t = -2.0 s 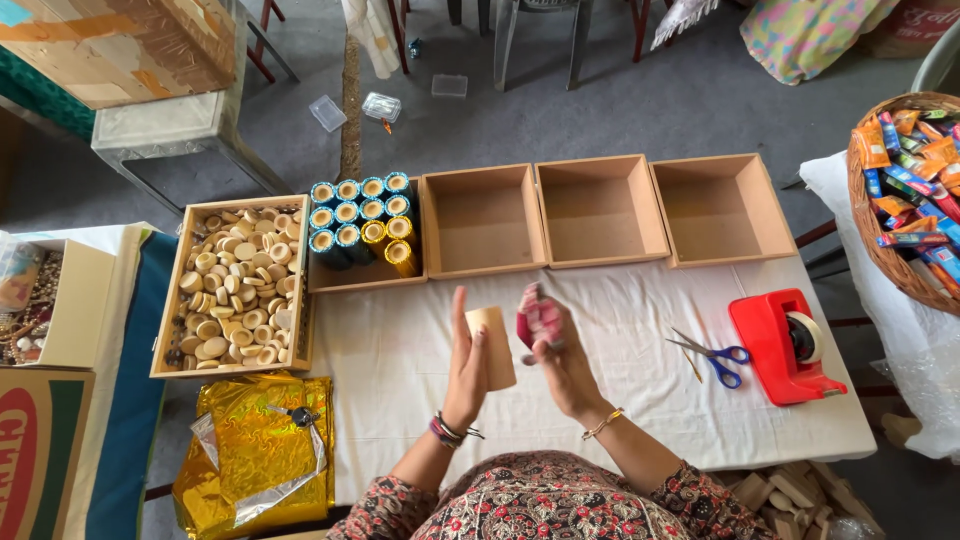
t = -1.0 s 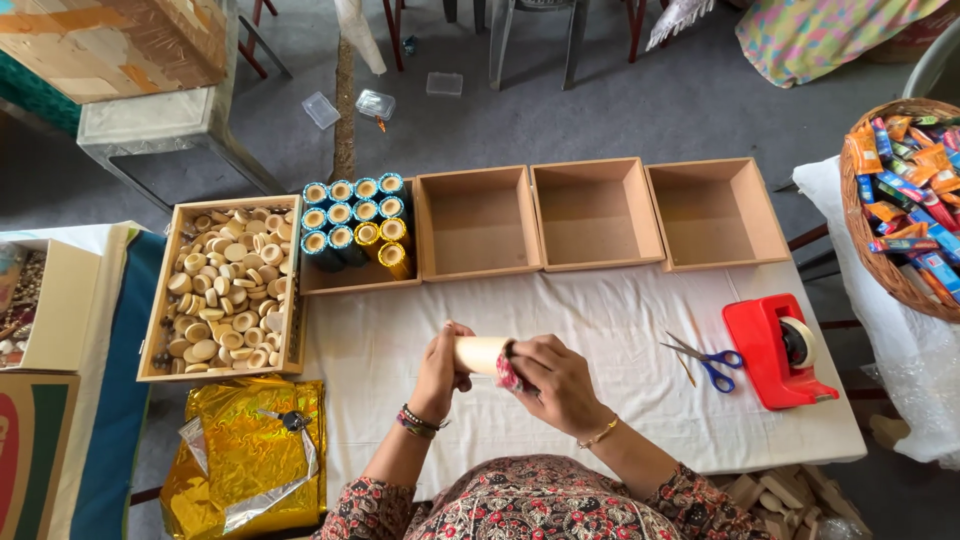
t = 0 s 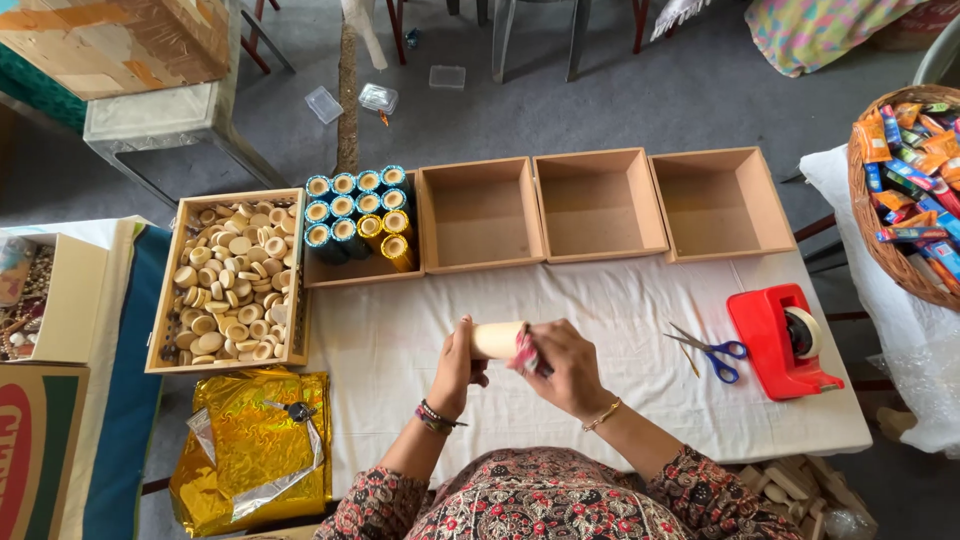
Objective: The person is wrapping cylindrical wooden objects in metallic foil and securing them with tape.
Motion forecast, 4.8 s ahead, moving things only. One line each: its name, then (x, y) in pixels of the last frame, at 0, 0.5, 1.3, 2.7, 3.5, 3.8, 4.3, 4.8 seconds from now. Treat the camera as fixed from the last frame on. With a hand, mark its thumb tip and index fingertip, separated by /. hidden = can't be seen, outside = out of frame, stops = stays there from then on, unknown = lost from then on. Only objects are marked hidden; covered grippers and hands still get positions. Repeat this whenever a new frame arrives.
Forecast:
pale wooden cylinder: (498, 341) (505, 344) (510, 331) (512, 342) (502, 354) (507, 352) (496, 353) (516, 349)
red and white patterned cloth: (525, 353) (537, 354) (550, 336) (555, 341) (534, 362) (535, 311) (570, 345) (637, 324)
left hand: (468, 320)/(484, 342) (474, 330)/(488, 343) (512, 344)/(496, 326) (519, 368)/(514, 344) (475, 332)/(488, 342) (504, 339)/(493, 315) (500, 345)/(478, 317) (265, 424)/(257, 434)
right hand: (505, 364)/(524, 338) (518, 366)/(530, 342) (538, 315)/(536, 324) (542, 315)/(535, 330) (524, 376)/(528, 351) (524, 318)/(522, 313) (569, 351)/(576, 332) (616, 352)/(622, 319)

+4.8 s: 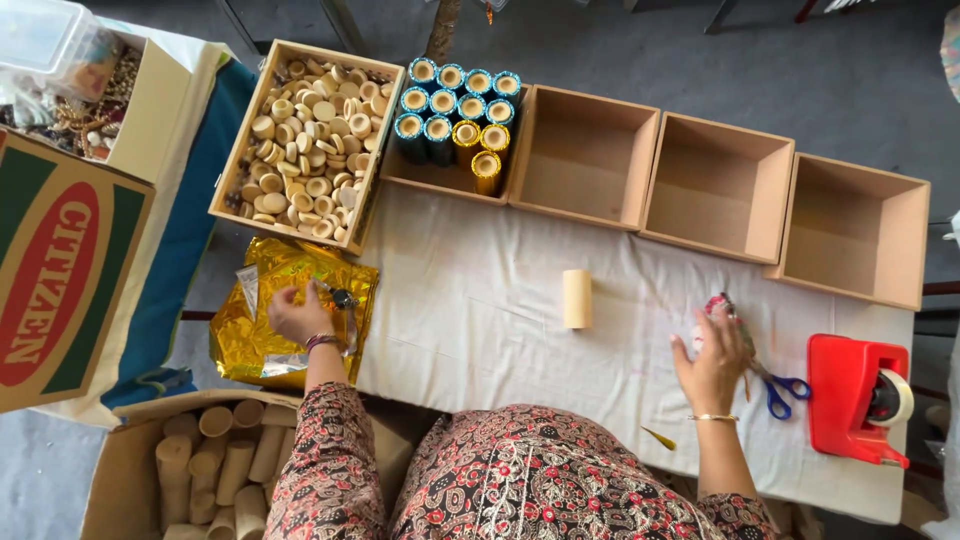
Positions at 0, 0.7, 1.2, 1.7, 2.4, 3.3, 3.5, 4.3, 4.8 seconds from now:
pale wooden cylinder: (576, 299) (592, 297) (594, 295) (594, 297) (595, 296) (595, 294) (596, 296) (601, 295) (620, 296)
gold and silver foil sheet: hidden hidden hidden hidden hidden (306, 312) (308, 311) (261, 292) (457, 308)
left hand: (308, 282)/(299, 289) (304, 289)/(298, 293) (333, 306)/(304, 301) (314, 302)/(307, 303) (332, 318)/(308, 311) (311, 312)/(307, 307) (311, 302)/(303, 307) (286, 276)/(282, 274) (470, 331)/(479, 325)
right hand: (679, 339)/(702, 310) (577, 316)/(587, 298) (578, 318)/(586, 296) (580, 318)/(589, 284) (579, 320)/(587, 285) (579, 322)/(587, 286) (579, 322)/(587, 286) (581, 324)/(590, 286) (606, 313)/(630, 279)

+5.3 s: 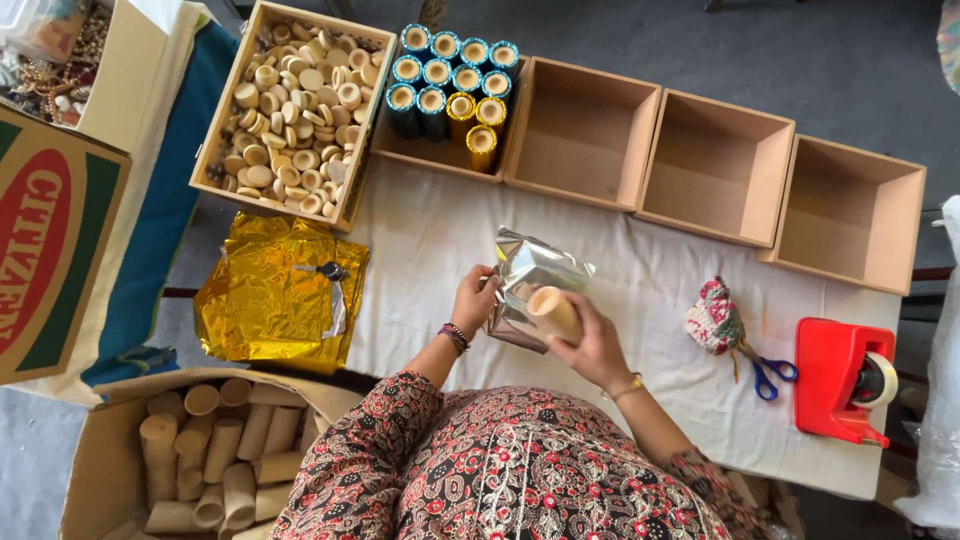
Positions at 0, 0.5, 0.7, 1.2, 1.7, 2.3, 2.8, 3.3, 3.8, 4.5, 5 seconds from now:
pale wooden cylinder: (555, 315) (534, 323) (534, 322) (534, 323) (533, 320) (613, 288) (597, 303) (555, 315) (548, 311) stops
gold and silver foil sheet: (533, 280) (539, 311) (539, 311) (539, 311) (539, 311) (559, 298) (570, 290) (572, 274) stops
bunch of keys: (327, 270) (332, 271) (342, 273) (271, 228) (273, 174) stops
left hand: (496, 276)/(498, 275) (338, 284)/(325, 259) (342, 283)/(337, 275) (291, 216)/(277, 228) (269, 211)/(266, 199) (549, 339)/(552, 286) (537, 318)/(552, 261) (508, 322)/(512, 283) (510, 341)/(517, 327) (505, 334)/(516, 325) (507, 328)/(510, 321)
right hand: (552, 332)/(565, 291) (540, 346)/(535, 299) (537, 344)/(535, 298) (535, 345)/(537, 299) (532, 342)/(535, 295) (613, 289)/(607, 267) (596, 313)/(614, 291) (556, 333)/(574, 310) (551, 330)/(558, 298) (563, 318)/(564, 295) (548, 321)/(557, 296)

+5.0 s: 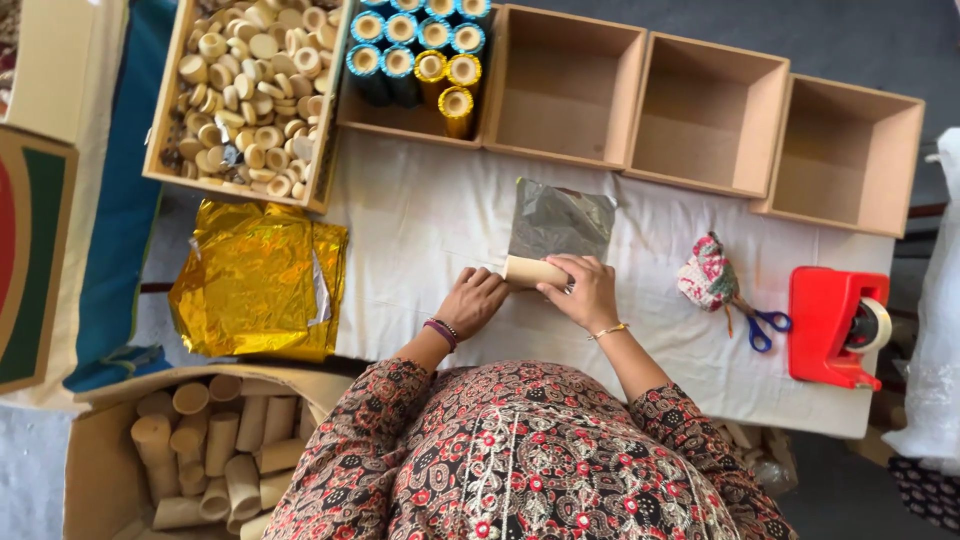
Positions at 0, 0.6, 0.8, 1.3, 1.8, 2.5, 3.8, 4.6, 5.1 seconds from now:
left hand: (498, 299)/(501, 292) (514, 277)/(516, 266) (516, 268)/(516, 259) (512, 259)/(512, 244) (517, 260)/(519, 243) (520, 274)/(529, 242) (508, 219)/(522, 207) (528, 269)/(533, 241) (528, 269)/(532, 239)
right hand: (540, 288)/(548, 262) (531, 288)/(544, 253) (537, 277)/(539, 256) (534, 265)/(537, 253) (536, 257)/(538, 251) (540, 280)/(544, 256) (544, 263)/(537, 242) (545, 269)/(540, 239) (874, 382)/(879, 380)

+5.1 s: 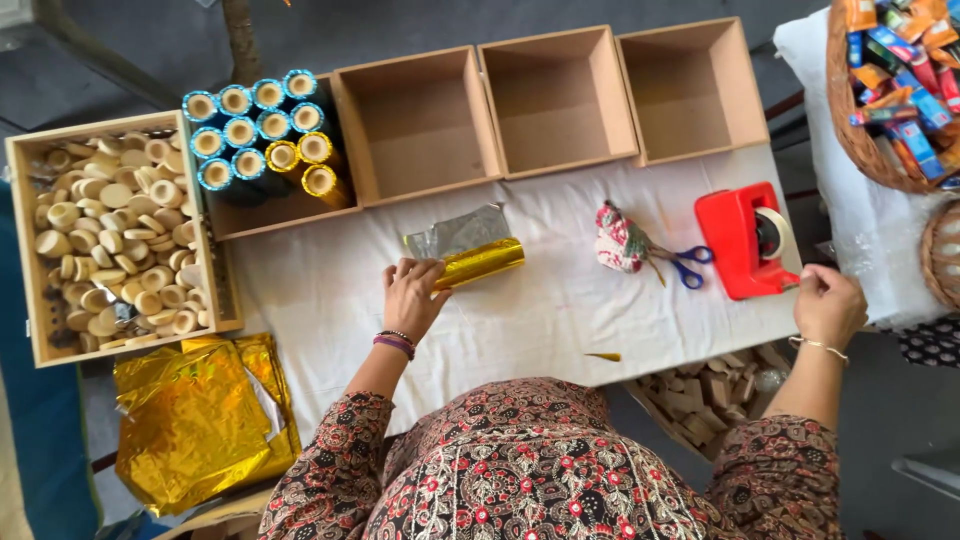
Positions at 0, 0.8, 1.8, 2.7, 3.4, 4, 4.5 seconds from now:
left hand: (451, 294)/(443, 265) (446, 297)/(443, 270) (446, 299)/(442, 272) (446, 302)/(449, 295) stops
right hand: (805, 272)/(809, 269) (790, 285)/(791, 282) (790, 301)/(819, 293) (552, 278)/(553, 272) (465, 280)/(456, 264) (455, 282)/(444, 269) (459, 253)/(450, 253)

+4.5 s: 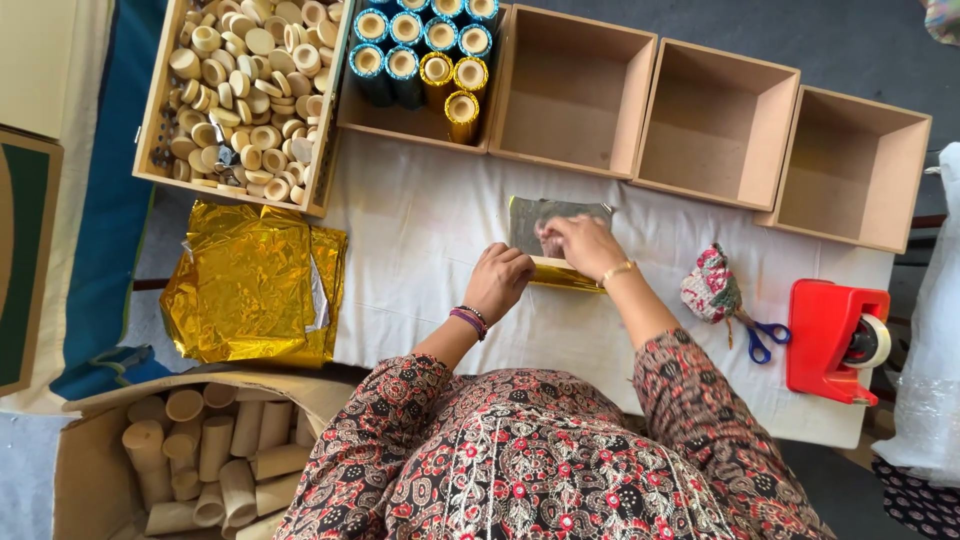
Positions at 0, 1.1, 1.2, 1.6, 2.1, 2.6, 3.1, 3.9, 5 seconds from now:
pale wooden cylinder: (546, 264) hidden hidden hidden hidden hidden hidden hidden (599, 267)
gold and silver foil sheet: (559, 245) (561, 238) (562, 238) (556, 231) (553, 231) (552, 220) (554, 205) (578, 216) (592, 270)
left hand: (528, 274)/(528, 273) (519, 208)/(532, 191) (513, 206)/(530, 186) (487, 215)/(497, 192) (501, 211)/(520, 184) (527, 247)/(536, 210) (525, 219)/(527, 199) (548, 235)/(540, 240) (582, 306)/(583, 254)
right hand: (555, 236)/(546, 232) (550, 259)/(535, 238) (549, 257)/(534, 236) (544, 242)/(534, 225) (539, 252)/(542, 211) (542, 231)/(544, 206) (559, 212)/(550, 189) (583, 228)/(571, 209) (586, 303)/(585, 250)

